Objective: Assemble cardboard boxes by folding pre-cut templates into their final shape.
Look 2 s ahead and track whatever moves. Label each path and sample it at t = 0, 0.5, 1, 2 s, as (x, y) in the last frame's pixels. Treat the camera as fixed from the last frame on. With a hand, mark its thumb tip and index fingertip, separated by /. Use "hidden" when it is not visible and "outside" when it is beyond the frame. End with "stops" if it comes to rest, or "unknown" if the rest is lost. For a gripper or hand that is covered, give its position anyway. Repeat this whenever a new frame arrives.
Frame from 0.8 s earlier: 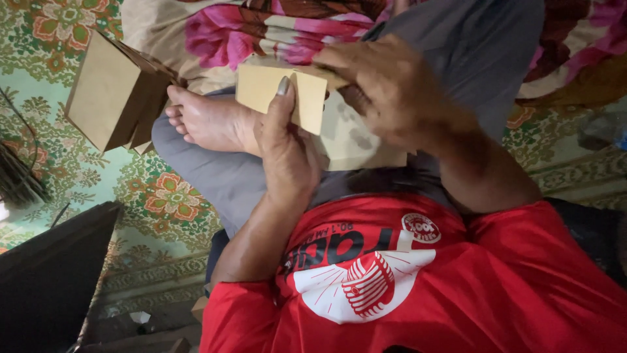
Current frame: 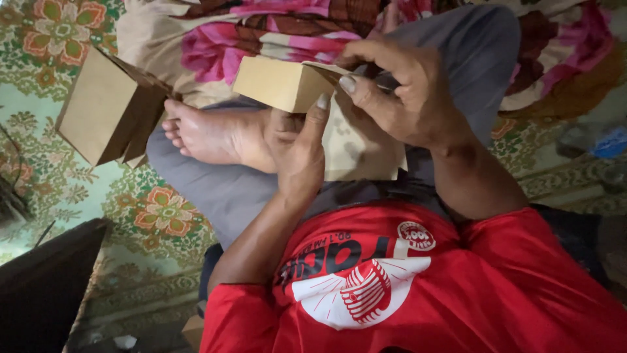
partly folded brown cardboard box: (292, 85) (303, 70) (300, 71) (299, 80)
left hand: (323, 97)/(316, 80) (328, 92)/(331, 88) (335, 88)/(328, 88) (337, 91)/(325, 91)
right hand: (347, 77)/(342, 59) (365, 67)/(362, 59) (353, 71)/(357, 64) (349, 75)/(344, 75)

